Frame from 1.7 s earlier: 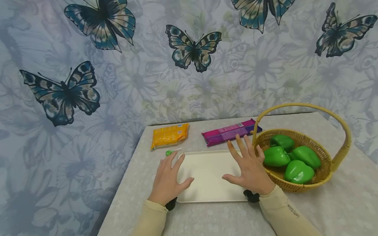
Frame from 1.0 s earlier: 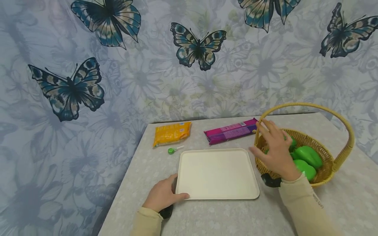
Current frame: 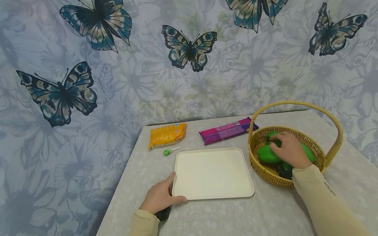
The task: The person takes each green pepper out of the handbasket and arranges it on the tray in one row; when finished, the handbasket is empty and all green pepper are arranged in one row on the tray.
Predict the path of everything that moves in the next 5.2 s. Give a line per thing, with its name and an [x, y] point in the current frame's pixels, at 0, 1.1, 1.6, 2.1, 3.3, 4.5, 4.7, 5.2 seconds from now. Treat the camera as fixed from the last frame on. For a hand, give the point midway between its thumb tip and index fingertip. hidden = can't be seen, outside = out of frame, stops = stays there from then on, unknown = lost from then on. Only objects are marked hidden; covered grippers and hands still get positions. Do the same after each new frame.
bright green bell pepper: [270, 155] [266, 152] [265, 150] [264, 150] [266, 147] [201, 161] [190, 159] [183, 156]
right hand: [265, 142] [259, 145] [256, 145] [254, 147] [256, 143] [191, 157] [181, 156] [174, 153]

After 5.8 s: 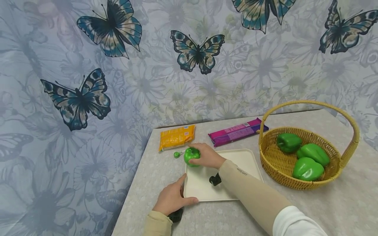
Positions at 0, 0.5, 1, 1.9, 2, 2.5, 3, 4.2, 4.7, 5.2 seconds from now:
dark green bell pepper: [289, 142] [289, 142] [289, 142] [288, 144] [288, 143] [286, 143] [286, 143] [285, 144] [282, 146] [277, 144]
right hand: [183, 153] [184, 153] [199, 147] [275, 130] [272, 132] [269, 143] [271, 144] [272, 146] [268, 142] [267, 138]

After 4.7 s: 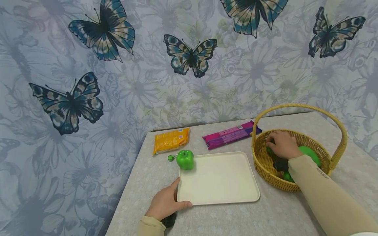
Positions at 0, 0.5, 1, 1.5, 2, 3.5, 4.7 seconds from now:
dark green bell pepper: [274, 148] [269, 146] [269, 146] [266, 144] [267, 144] [270, 142] [203, 156]
right hand: [260, 144] [259, 140] [258, 141] [258, 142] [258, 142] [259, 137] [195, 153]

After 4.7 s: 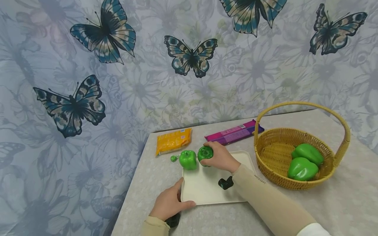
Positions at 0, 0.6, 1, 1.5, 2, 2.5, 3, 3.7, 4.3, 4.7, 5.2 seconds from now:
bright green bell pepper: [309, 154] [309, 154] [309, 154] [309, 154] [309, 154] [309, 154] [315, 156] [312, 155] [282, 149] [279, 148] [277, 147]
right hand: [198, 153] [197, 156] [196, 155] [208, 147] [252, 141] [279, 141] [280, 149] [281, 148] [269, 138] [265, 137] [264, 142]

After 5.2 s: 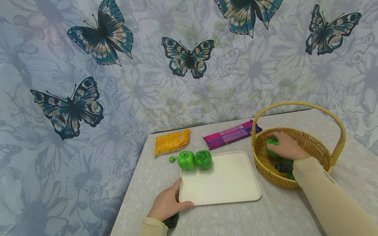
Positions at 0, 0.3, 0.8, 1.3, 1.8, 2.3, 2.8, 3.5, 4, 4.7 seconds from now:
bright green bell pepper: [273, 147] [271, 146] [270, 146] [269, 143] [270, 140] [269, 142] [239, 154] [220, 157] stops
right hand: [261, 141] [260, 139] [260, 141] [259, 139] [260, 135] [259, 138] [228, 151] [211, 155] [210, 155] [238, 147]

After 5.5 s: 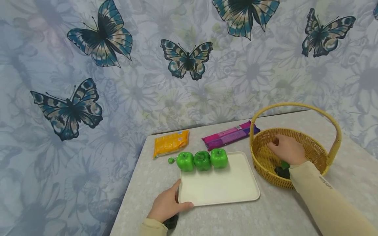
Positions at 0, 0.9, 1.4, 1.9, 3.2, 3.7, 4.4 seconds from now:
bright green bell pepper: [286, 164] [283, 162] [274, 161] [274, 161] [269, 150] [267, 148] [267, 147]
right hand: [266, 148] [268, 143] [261, 146] [265, 145] [257, 144] [257, 143] [258, 141]

